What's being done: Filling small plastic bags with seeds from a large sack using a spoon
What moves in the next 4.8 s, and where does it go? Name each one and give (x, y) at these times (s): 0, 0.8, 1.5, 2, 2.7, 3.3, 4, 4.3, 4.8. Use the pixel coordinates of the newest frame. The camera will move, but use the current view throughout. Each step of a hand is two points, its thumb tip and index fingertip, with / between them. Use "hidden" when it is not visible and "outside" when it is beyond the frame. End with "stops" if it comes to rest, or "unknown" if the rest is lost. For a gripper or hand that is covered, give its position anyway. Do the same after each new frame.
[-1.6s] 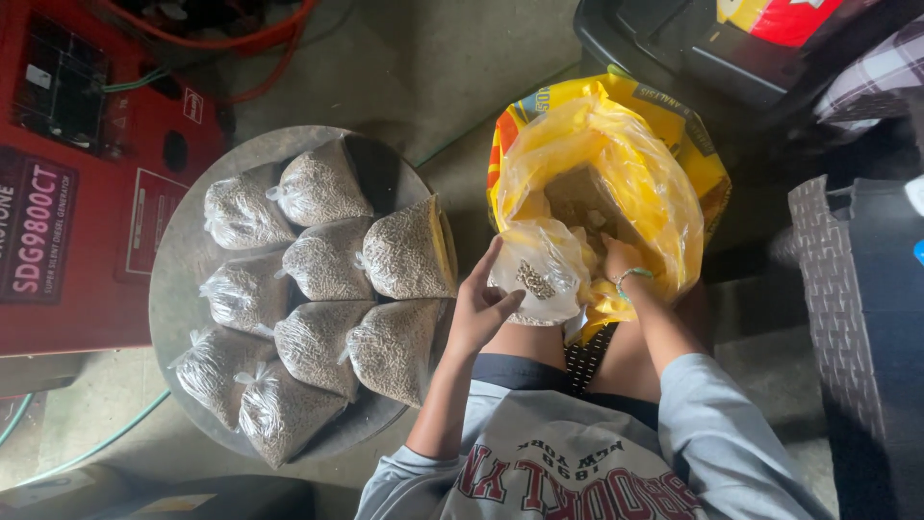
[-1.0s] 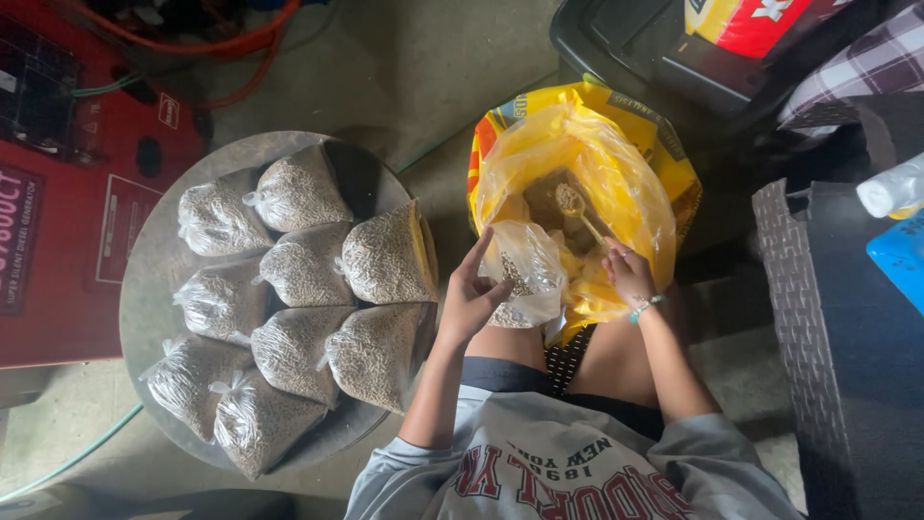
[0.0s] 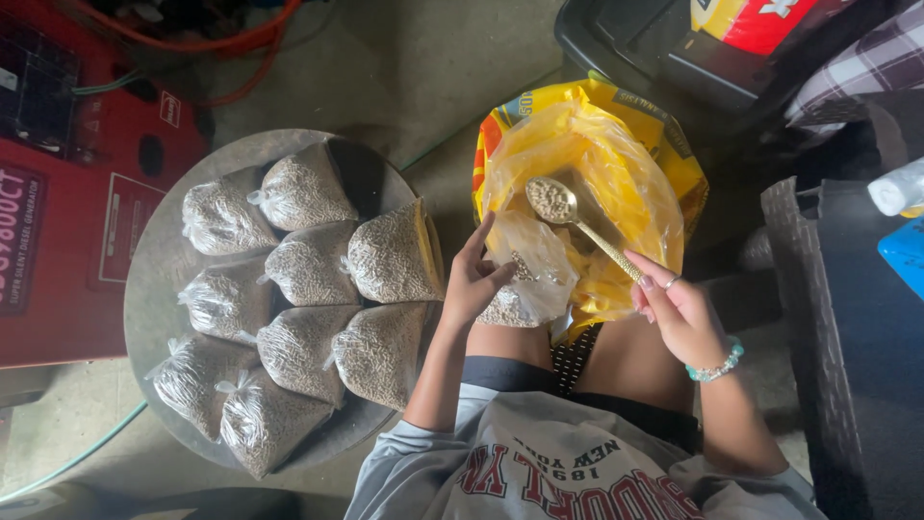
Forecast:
gold metal spoon: (589, 233) (603, 194) (594, 217) (589, 229) (606, 253) (568, 256) (600, 208) (586, 199) (576, 206)
left hand: (511, 269)/(491, 219) (507, 278)/(488, 224) (486, 323)/(491, 272) (492, 304)/(497, 247) (496, 298)/(496, 234) (499, 295)/(498, 232) (494, 305)/(490, 248) stops
right hand: (647, 283)/(627, 256) (638, 249)/(630, 216) (587, 239)/(582, 235) (616, 250)/(607, 244) (679, 271)/(653, 258) (651, 290)/(610, 257) (615, 206)/(613, 222) (598, 216)/(594, 217) (604, 220)/(598, 218)

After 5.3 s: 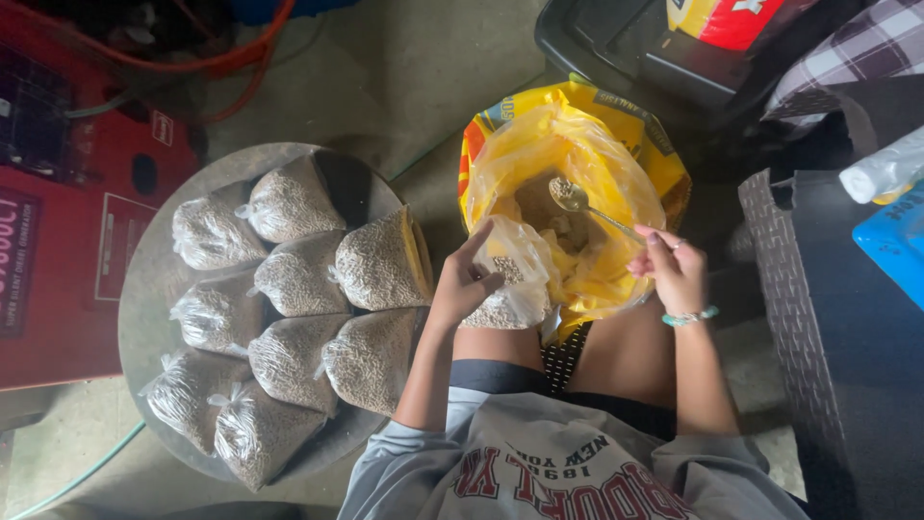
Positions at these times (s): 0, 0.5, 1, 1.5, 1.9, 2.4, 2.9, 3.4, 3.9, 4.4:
gold metal spoon: (601, 217) (580, 254) (602, 200) (579, 226) (569, 238) (584, 224) (590, 226) (591, 238) (627, 185) (575, 195)
left hand: (496, 280)/(489, 224) (495, 281)/(488, 223) (492, 290)/(483, 229) (490, 304)/(483, 243) (487, 308)/(481, 255) (496, 303)/(487, 245) (501, 283)/(488, 221) (498, 274)/(486, 219) stops
right hand: (652, 237)/(640, 228) (655, 279)/(633, 264) (660, 245)/(645, 225) (572, 232)/(570, 238) (588, 240)/(580, 240) (621, 247)/(610, 240) (640, 252)/(627, 242) (644, 290)/(631, 268) (663, 237)/(654, 216) (583, 222)/(584, 222)

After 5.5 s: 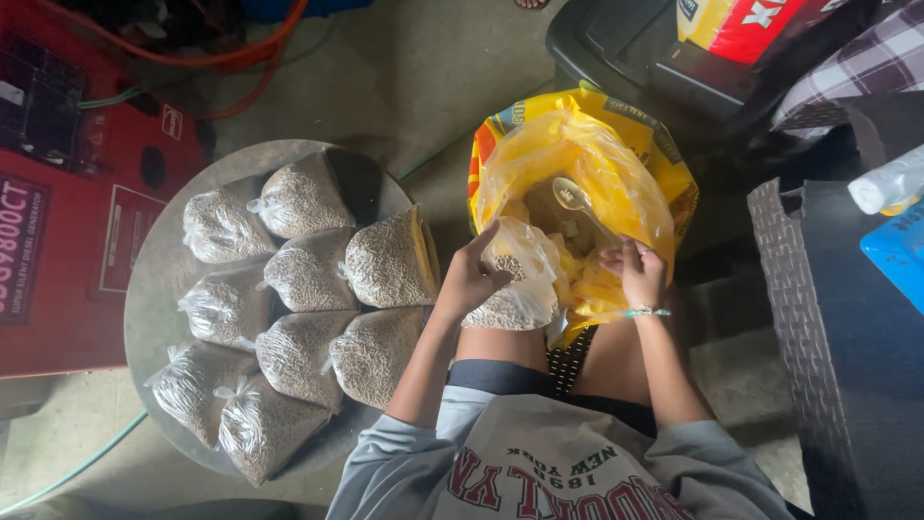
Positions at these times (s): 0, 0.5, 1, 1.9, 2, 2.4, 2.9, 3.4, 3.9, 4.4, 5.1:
gold metal spoon: (592, 218) (564, 233) (601, 226) (603, 199) (587, 210) (569, 243) (584, 233) (588, 238) (557, 227) (575, 230) (577, 241)
left hand: (502, 278)/(494, 228) (496, 286)/(487, 235) (502, 285)/(492, 232) (501, 282)/(491, 229) (500, 284)/(489, 233) (501, 294)/(493, 244) (499, 285)/(488, 235) (503, 282)/(493, 232) (492, 293)/(481, 242) (502, 287)/(494, 236) (502, 274)/(487, 225)
right hand: (629, 244)/(619, 236) (591, 237)/(584, 238) (638, 254)/(629, 246) (638, 252)/(632, 230) (617, 249)/(613, 225) (591, 246)/(589, 250) (624, 255)/(614, 245) (617, 261)/(612, 244) (576, 234)/(571, 235) (609, 247)/(600, 242) (631, 285)/(618, 265)

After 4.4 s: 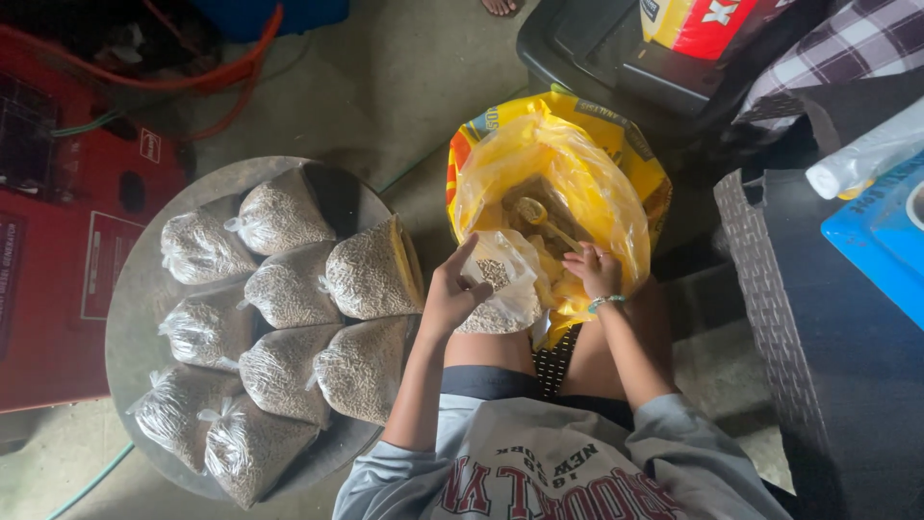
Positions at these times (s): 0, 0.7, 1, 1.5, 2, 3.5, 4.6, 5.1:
gold metal spoon: (556, 231) (553, 242) (570, 203) (560, 202) (550, 223) (584, 234) (569, 230) (560, 200)
left hand: (483, 291)/(473, 240) (483, 278)/(467, 231) (482, 281)/(467, 233) (473, 300)/(455, 248) (471, 297)/(455, 247) (498, 287)/(488, 233) (484, 283)/(471, 232) (488, 298)/(478, 243)
right hand: (589, 247)/(580, 242) (608, 283)/(594, 263) (617, 255)/(606, 234) (570, 221)/(568, 213) (576, 237)/(567, 233) (622, 260)/(612, 251) (632, 272)/(616, 252) (575, 221)/(573, 214)

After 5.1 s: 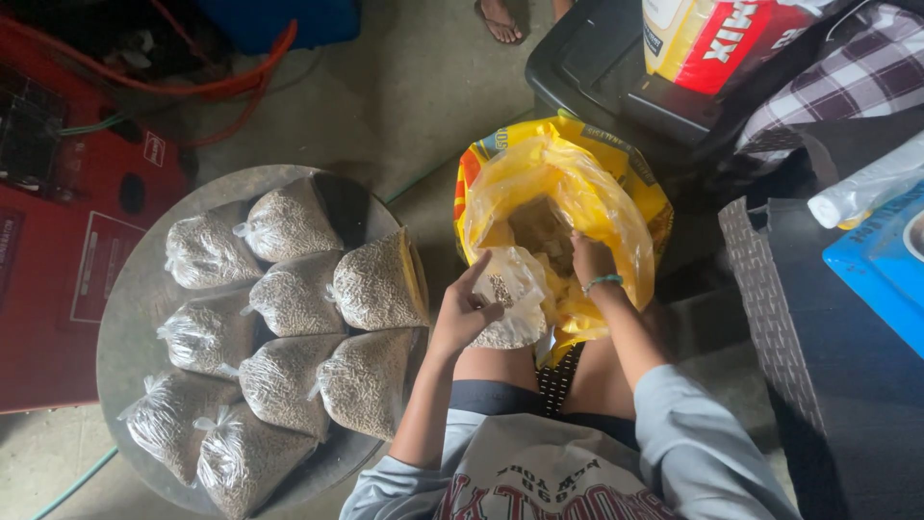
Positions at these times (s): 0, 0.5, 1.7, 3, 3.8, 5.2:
gold metal spoon: (562, 220) (548, 251) (581, 248) (614, 219) (552, 253) (590, 261)
left hand: (493, 311)/(485, 257) (496, 308)/(486, 254) (486, 301)/(473, 244) (497, 290)/(484, 234) (486, 314)/(485, 266) (499, 290)/(492, 240)
right hand: (576, 241)/(573, 234) (573, 262)/(566, 260) (623, 275)/(611, 265) (651, 283)/(645, 257) (572, 260)/(565, 260) (640, 302)/(628, 284)

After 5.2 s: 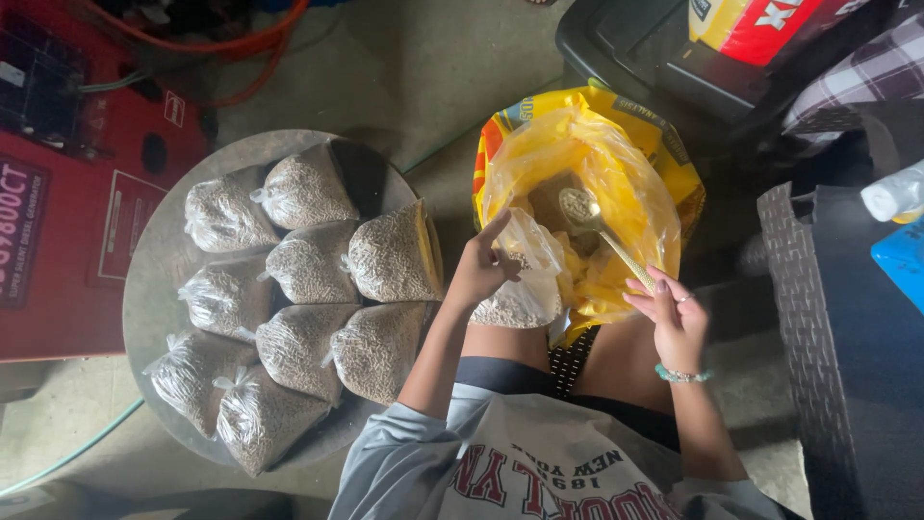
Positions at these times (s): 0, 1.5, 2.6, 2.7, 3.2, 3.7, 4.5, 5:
gold metal spoon: (609, 241) (580, 230) (620, 245) (610, 240) (606, 212) (566, 225) (607, 235) (616, 238)
left hand: (513, 266)/(509, 215) (509, 282)/(512, 223) (510, 265)/(499, 208) (512, 264)/(500, 209) (511, 267)/(502, 210) (514, 274)/(508, 214) (511, 268)/(508, 214) (514, 285)/(510, 226)
right hand: (659, 287)/(647, 268) (619, 253)/(610, 244) (657, 281)/(649, 264) (652, 286)/(643, 266) (647, 260)/(639, 236) (585, 239)/(580, 232) (644, 268)/(634, 257) (659, 270)/(648, 260)

